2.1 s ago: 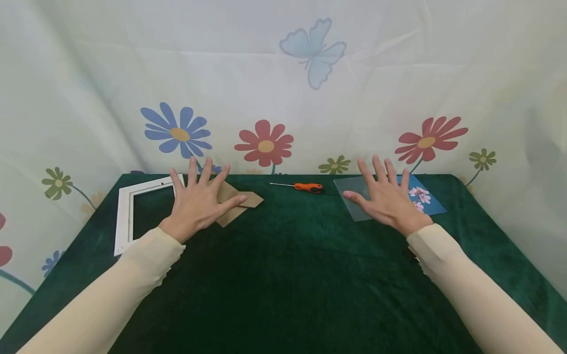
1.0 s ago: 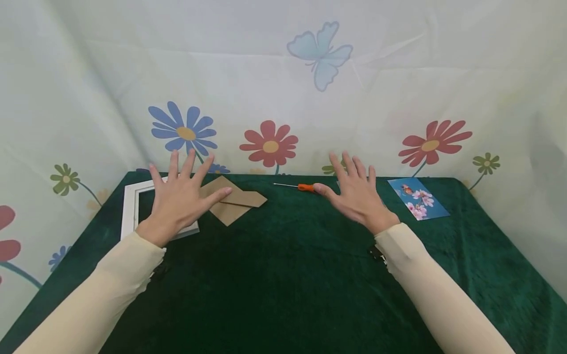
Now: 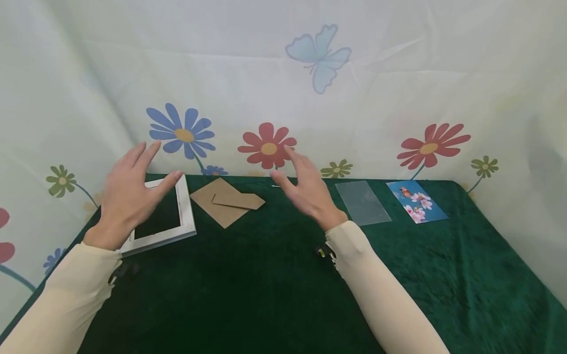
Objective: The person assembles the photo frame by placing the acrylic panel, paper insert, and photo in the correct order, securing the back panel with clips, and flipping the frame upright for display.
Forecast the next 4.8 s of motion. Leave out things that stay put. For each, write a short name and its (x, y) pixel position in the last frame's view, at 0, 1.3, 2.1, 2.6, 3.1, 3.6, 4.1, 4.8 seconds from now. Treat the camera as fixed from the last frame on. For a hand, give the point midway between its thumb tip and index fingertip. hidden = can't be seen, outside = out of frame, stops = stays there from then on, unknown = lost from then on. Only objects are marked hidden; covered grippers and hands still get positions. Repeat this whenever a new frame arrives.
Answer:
left hand: (166, 159) (120, 173) (119, 188) (119, 193) (124, 199) stops
right hand: (273, 161) (201, 167) (184, 194) (187, 201) (184, 206) stops

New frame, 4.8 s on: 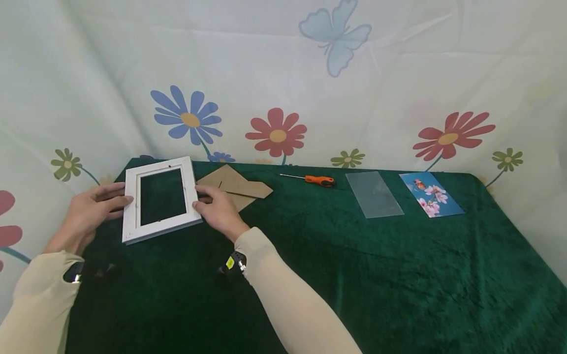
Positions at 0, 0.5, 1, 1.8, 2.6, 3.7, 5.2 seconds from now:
white photo frame: (162, 198) (164, 196) (165, 193) (190, 182) (242, 184) (293, 206) (306, 224)
left hand: (129, 189) (133, 184) (133, 178) (154, 165) (205, 165) (256, 186) (270, 204)
right hand: (192, 194) (193, 190) (195, 183) (220, 172) (270, 177) (319, 198) (327, 211)

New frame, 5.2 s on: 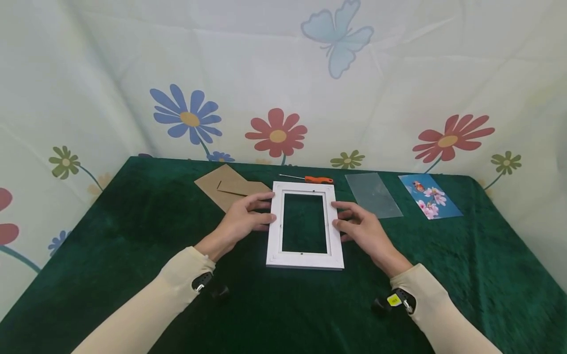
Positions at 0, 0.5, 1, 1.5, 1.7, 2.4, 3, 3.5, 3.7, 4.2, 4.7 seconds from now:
right hand: (327, 211) (328, 213) (327, 213) (327, 213) (327, 213) (327, 213) (327, 214) (327, 214) (327, 214) (332, 194) (343, 168)

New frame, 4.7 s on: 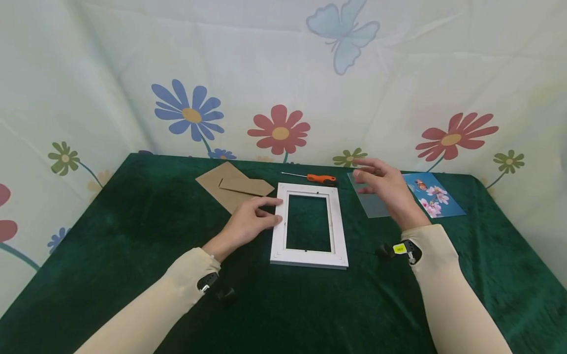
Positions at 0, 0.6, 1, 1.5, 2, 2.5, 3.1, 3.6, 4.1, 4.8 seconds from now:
right hand: (347, 166) (354, 160) (360, 163) (370, 170) (376, 179) (376, 185) (376, 190) (378, 190) (382, 187) (387, 177)

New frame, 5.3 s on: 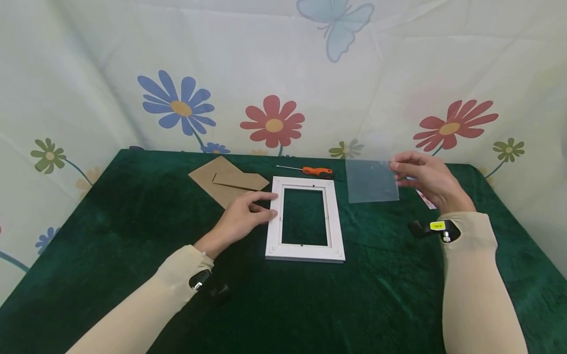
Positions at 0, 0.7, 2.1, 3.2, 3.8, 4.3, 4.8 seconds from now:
clear acrylic panel: (371, 169) (345, 173) (312, 190) (307, 197) (304, 201) (305, 206) (305, 211)
right hand: (381, 163) (358, 171) (325, 189) (319, 193) (318, 178) (315, 183) (315, 185)

